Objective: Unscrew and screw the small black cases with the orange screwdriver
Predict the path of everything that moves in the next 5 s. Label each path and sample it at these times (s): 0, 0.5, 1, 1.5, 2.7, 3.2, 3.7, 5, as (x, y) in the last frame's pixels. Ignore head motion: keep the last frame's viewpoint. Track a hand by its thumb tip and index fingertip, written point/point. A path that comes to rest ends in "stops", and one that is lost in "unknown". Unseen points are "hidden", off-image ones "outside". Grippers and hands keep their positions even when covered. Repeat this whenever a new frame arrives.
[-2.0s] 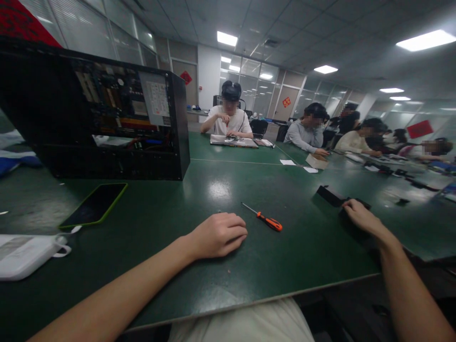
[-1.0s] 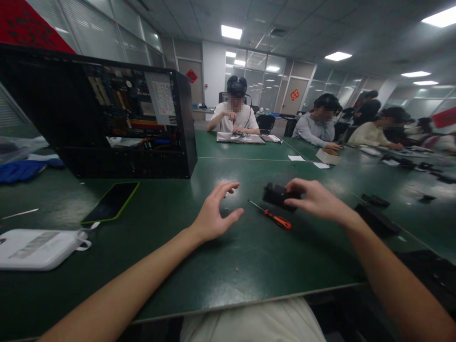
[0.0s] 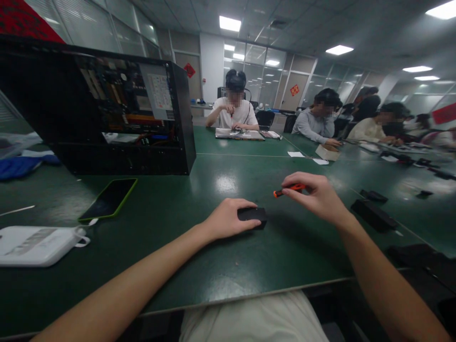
orange-handled screwdriver: (285, 192) (267, 187) (272, 187) (271, 192) (256, 202) (268, 207) (298, 214) (281, 236)
left hand: (259, 224)/(259, 210) (259, 227)/(261, 212) (259, 227)/(261, 213) (244, 233)/(249, 214) (246, 229)/(248, 214) (239, 230)/(245, 216) (261, 231)/(261, 217) (256, 229)/(259, 215)
right hand: (283, 191)/(281, 187) (269, 177)/(268, 170) (269, 179)/(266, 172) (268, 181)/(265, 172) (259, 200)/(246, 195) (276, 210)/(269, 207) (302, 220)/(292, 215) (281, 243)/(276, 241)

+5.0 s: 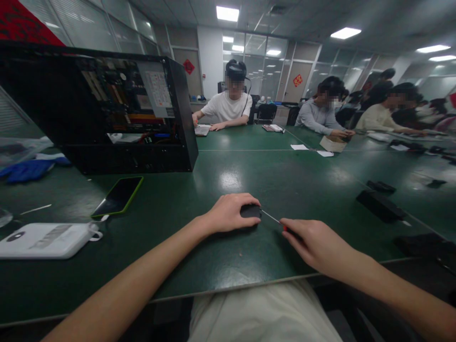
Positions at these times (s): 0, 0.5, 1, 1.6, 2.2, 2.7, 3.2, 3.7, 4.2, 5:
orange-handled screwdriver: (283, 226) (269, 214) (269, 213) (270, 218) (270, 216) (262, 218) (264, 218) (258, 218) (260, 218) (258, 197)
flat black case lid: (250, 209) (250, 209) (242, 208) (248, 207) (247, 204) (248, 206) (249, 206) (248, 207) (242, 189) (240, 199)
left hand: (259, 221)/(261, 207) (259, 222)/(261, 208) (245, 221)/(248, 206) (247, 218)/(247, 204) (246, 216)/(245, 202) (248, 218)/(247, 203) (248, 218)/(248, 203) (242, 218)/(247, 204) (238, 196)/(240, 192) (231, 190)/(231, 192)
right hand: (284, 233)/(279, 231) (270, 220)/(262, 214) (270, 219)/(263, 216) (271, 223)/(266, 219) (273, 223)/(270, 218) (262, 223)/(263, 219) (263, 224)/(264, 218) (262, 224)/(260, 221) (263, 223)/(260, 218) (263, 201)/(257, 195)

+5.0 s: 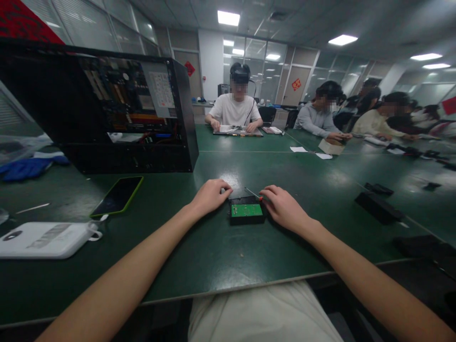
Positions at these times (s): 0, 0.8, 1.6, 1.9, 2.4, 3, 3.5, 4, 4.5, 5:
small black case with green circuit board: (247, 213) (311, 165) (332, 176) (342, 181) stops
flat black case lid: (241, 200) (243, 201) (242, 202) (242, 202) (272, 190) (346, 175) hidden hidden hidden hidden
left hand: (232, 191)/(232, 192) (238, 201)/(235, 197) (239, 207)/(237, 200) (237, 205)/(242, 201) (242, 199)/(244, 194) (243, 206)/(248, 204) (245, 210)/(248, 209) (245, 211)/(248, 210) (245, 212)/(248, 211) (180, 173)/(167, 166)
right hand: (264, 202)/(258, 196) (310, 173)/(314, 161) (320, 171)/(325, 160) (252, 195)/(249, 194) (269, 193)/(267, 191) (347, 175)/(351, 178) (342, 176)/(347, 179) (342, 176)/(349, 179) (335, 187)/(339, 181) (339, 181)/(342, 180)

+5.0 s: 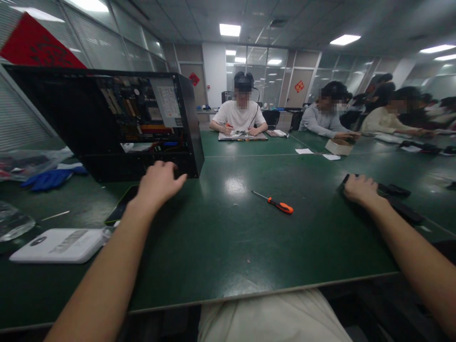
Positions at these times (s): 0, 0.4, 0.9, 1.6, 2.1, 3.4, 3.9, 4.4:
small black case: (396, 210) (396, 210) (396, 210) (396, 210) (396, 210) (396, 210) (396, 210) (386, 201)
smartphone in green case: (122, 206) (135, 201) (142, 194) (141, 196) (144, 191) (143, 181) (139, 197) (127, 205)
left hand: (187, 179)/(175, 173) (150, 196)/(128, 195) (154, 195)/(135, 178) (154, 195)/(137, 181) (156, 194)/(142, 172) (155, 184)/(136, 169) (147, 193)/(128, 181) (168, 175)/(167, 168)
right hand: (349, 183)/(353, 182) (356, 187)/(359, 191) (351, 184)/(358, 190) (349, 183)/(354, 185) (348, 183)/(353, 184) (359, 179)/(365, 177) (391, 203)/(404, 203) (373, 201)/(391, 204)

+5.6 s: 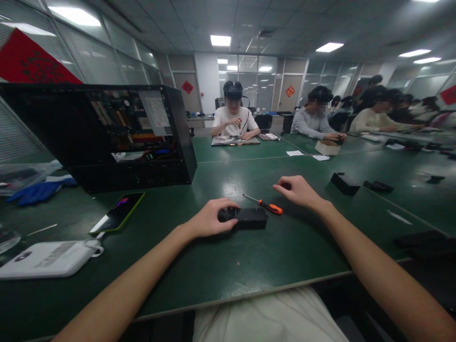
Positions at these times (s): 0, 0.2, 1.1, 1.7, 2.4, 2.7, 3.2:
orange-handled screwdriver: (265, 205) (264, 205) (272, 188) (280, 191) (257, 187) (259, 188) (262, 188)
small black case: (244, 219) (242, 219) (248, 223) (250, 225) stops
left hand: (236, 222)/(241, 211) (236, 223)/(241, 212) (254, 227)/(256, 215) (256, 230)/(259, 217) stops
right hand: (272, 187)/(279, 192) (265, 202)/(275, 205) (273, 178)/(276, 181) (280, 175)/(283, 180) (247, 184)/(248, 179) (256, 189)/(251, 191) (261, 186)/(252, 185)

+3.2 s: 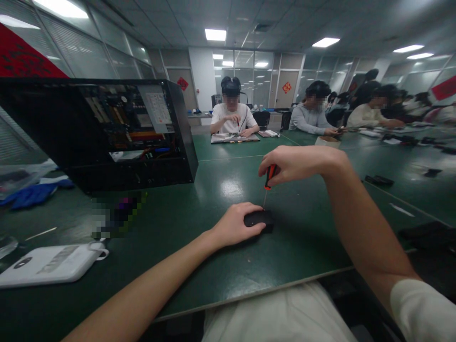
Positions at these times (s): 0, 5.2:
orange-handled screwdriver: (269, 183) (264, 192)
left hand: (265, 225)/(266, 212) (173, 196)/(163, 178)
right hand: (270, 181)/(260, 180) (263, 192)/(255, 190)

